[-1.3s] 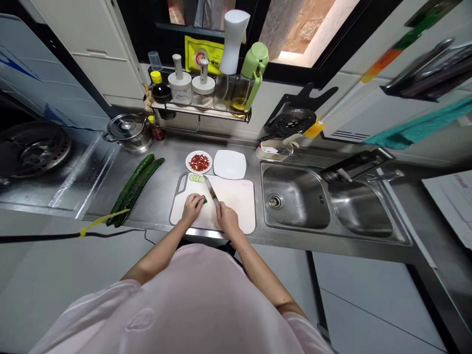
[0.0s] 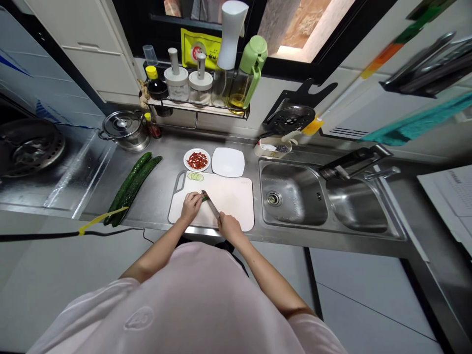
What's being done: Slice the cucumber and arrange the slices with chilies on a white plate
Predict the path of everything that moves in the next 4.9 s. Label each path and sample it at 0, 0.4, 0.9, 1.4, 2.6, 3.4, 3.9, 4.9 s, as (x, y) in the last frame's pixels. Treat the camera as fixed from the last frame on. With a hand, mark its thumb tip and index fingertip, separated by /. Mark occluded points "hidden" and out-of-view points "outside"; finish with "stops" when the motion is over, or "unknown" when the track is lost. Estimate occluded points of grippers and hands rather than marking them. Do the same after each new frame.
kitchen knife: (213, 207) (211, 205) (209, 201) (211, 206) (208, 202) (212, 210) (206, 199) (207, 200)
right hand: (220, 219)/(220, 218) (218, 215)/(218, 216) (215, 211)/(214, 211) (217, 215)/(217, 215) (214, 210)/(213, 209) (219, 219)/(218, 218) (214, 209)/(211, 209) (214, 210)/(212, 209)

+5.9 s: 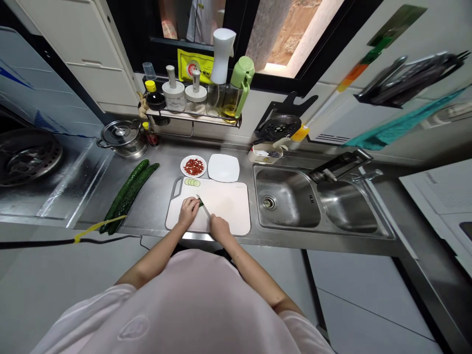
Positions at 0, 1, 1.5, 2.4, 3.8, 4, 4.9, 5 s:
kitchen knife: (206, 210) (208, 212) (204, 205) (210, 216) (222, 206) (222, 206) (228, 208) (228, 208)
thin cucumber slice: hidden hidden hidden hidden (210, 195) (210, 196) (200, 183) (199, 183)
left hand: (198, 204)/(201, 201) (198, 204)/(201, 202) (198, 204)/(201, 202) (198, 204)/(201, 202) (207, 195)/(210, 190) (208, 195)/(210, 192) (198, 183)/(198, 180) (198, 184)/(198, 180)
right hand: (215, 222)/(212, 221) (215, 224)/(214, 223) (212, 217)/(209, 216) (217, 228)/(216, 227) (227, 213)/(226, 201) (228, 213)/(227, 202) (236, 220)/(237, 209) (235, 220)/(236, 210)

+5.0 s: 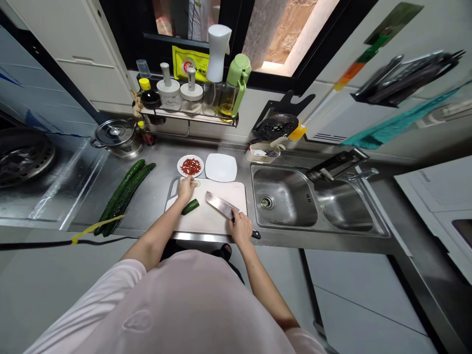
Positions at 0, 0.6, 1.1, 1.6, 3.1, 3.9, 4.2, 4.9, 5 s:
kitchen knife: (225, 208) (223, 209) (224, 207) (212, 203) (204, 207) (206, 212) (203, 207) (206, 213) (206, 213)
left hand: (195, 184)/(195, 180) (196, 186)/(195, 182) (191, 191)/(191, 188) (192, 203)/(194, 201) stops
right hand: (232, 220)/(234, 210) (231, 221)/(232, 211) (231, 219)/(232, 210) (217, 212)/(217, 211) (209, 217)/(209, 216) (212, 222)/(212, 221) (210, 217)/(209, 217) (212, 222)/(211, 222) (212, 223)/(212, 222)

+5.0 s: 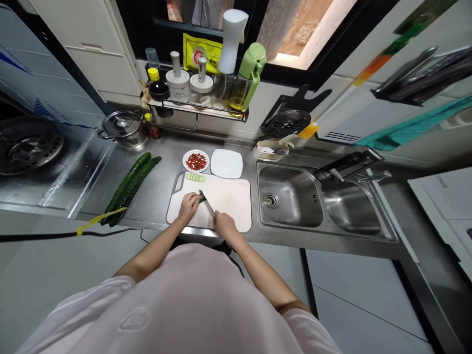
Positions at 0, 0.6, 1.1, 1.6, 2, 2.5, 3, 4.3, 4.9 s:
kitchen knife: (210, 208) (204, 198) (208, 207) (205, 200) (207, 205) (207, 204) (205, 200) (203, 197) (208, 208)
right hand: (216, 219)/(216, 218) (209, 206)/(208, 206) (215, 218)/(214, 217) (210, 210)/(209, 209) (213, 215)/(213, 215) (211, 214)/(211, 214) (210, 210)/(209, 209) (208, 206)/(206, 205) (214, 220)/(214, 219)

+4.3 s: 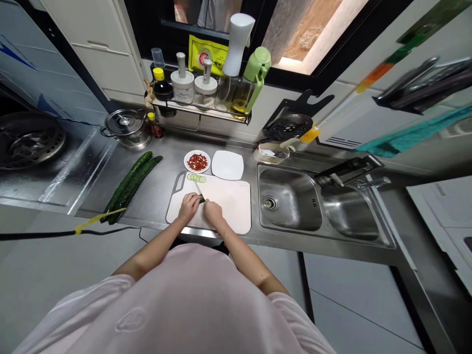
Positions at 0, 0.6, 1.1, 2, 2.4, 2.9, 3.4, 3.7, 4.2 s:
kitchen knife: (204, 198) (208, 209) (203, 198) (210, 213) (212, 215) (222, 210) (228, 207) (230, 208) (231, 210)
left hand: (198, 201)/(202, 198) (198, 200)/(202, 198) (199, 200)/(202, 198) (199, 201)/(202, 198) (199, 200)/(200, 196) (195, 197)/(193, 192) (210, 198)/(211, 189) (213, 200)/(216, 193) (212, 194)/(212, 193)
right hand: (208, 207)/(206, 205) (214, 221)/(213, 220) (209, 208)/(207, 206) (217, 228)/(216, 226) (219, 228)/(218, 228) (229, 219)/(228, 216) (236, 217)/(236, 204) (238, 218)/(237, 205) (242, 221)/(242, 209)

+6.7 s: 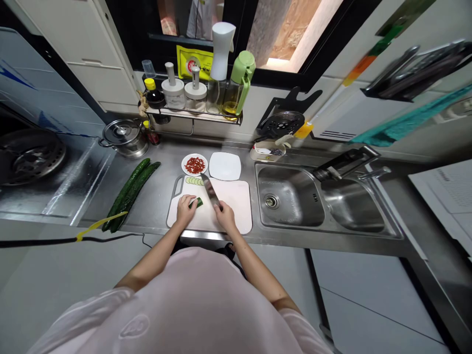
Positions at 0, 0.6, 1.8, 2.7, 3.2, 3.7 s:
kitchen knife: (212, 195) (210, 202) (208, 207) stops
right hand: (216, 205)/(215, 207) (215, 212)/(214, 211) (214, 217)/(213, 217) (216, 224)/(216, 222) (213, 218)/(212, 216) (215, 222)/(214, 220)

